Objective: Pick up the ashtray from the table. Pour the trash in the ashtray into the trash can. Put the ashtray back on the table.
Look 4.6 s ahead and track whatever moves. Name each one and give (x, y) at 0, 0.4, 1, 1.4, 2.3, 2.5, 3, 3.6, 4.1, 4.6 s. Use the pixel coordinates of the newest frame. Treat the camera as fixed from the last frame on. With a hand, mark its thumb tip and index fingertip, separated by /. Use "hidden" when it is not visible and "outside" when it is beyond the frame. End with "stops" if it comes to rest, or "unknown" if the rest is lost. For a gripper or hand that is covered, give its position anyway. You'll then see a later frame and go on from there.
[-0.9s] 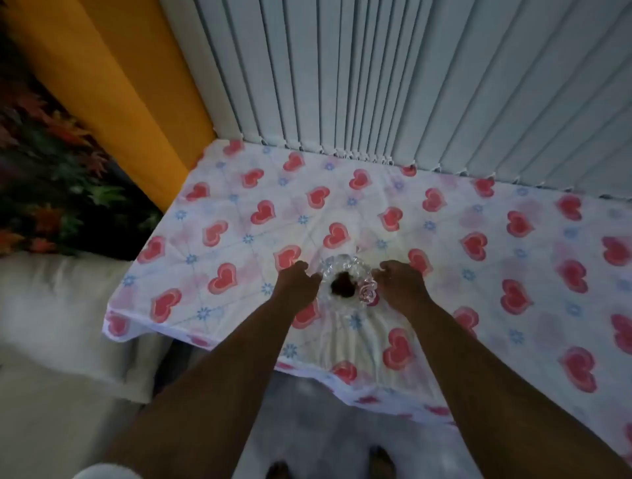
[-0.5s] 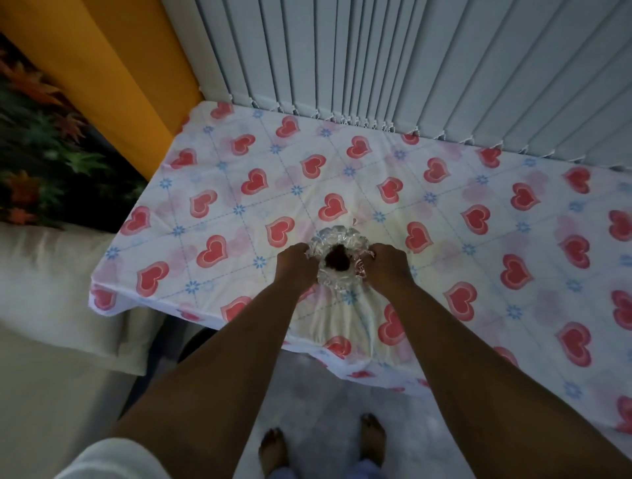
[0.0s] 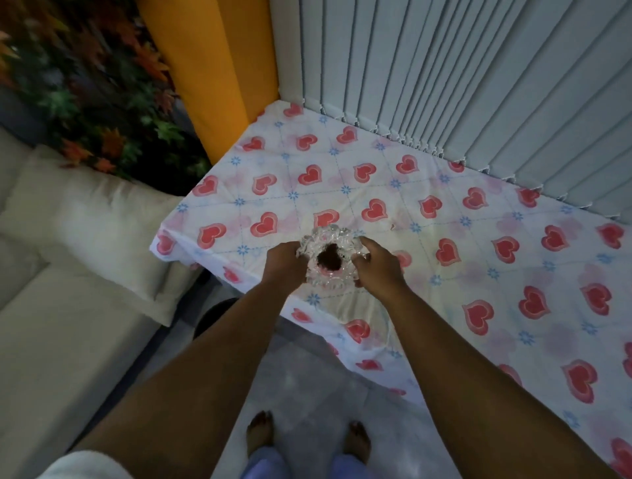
clear glass ashtray: (331, 258) (231, 323) (228, 343) (230, 339) (224, 353) (225, 354) (227, 346) (249, 325) (232, 329) (359, 269)
left hand: (300, 255)/(306, 261) (199, 329)/(201, 333) (212, 349)/(216, 350) (206, 338)/(195, 329) (208, 341)/(195, 330) (209, 340)/(196, 329) (211, 340)/(199, 327) (252, 348)/(229, 317) (240, 359)/(202, 316) (357, 306)/(331, 238)
right hand: (355, 251)/(358, 236) (258, 294)/(231, 317) (237, 327)/(217, 342) (218, 342)/(223, 336) (228, 366)/(214, 340) (229, 366)/(216, 339) (223, 362)/(228, 334) (261, 312)/(241, 324) (228, 341)/(246, 304) (347, 302)/(376, 243)

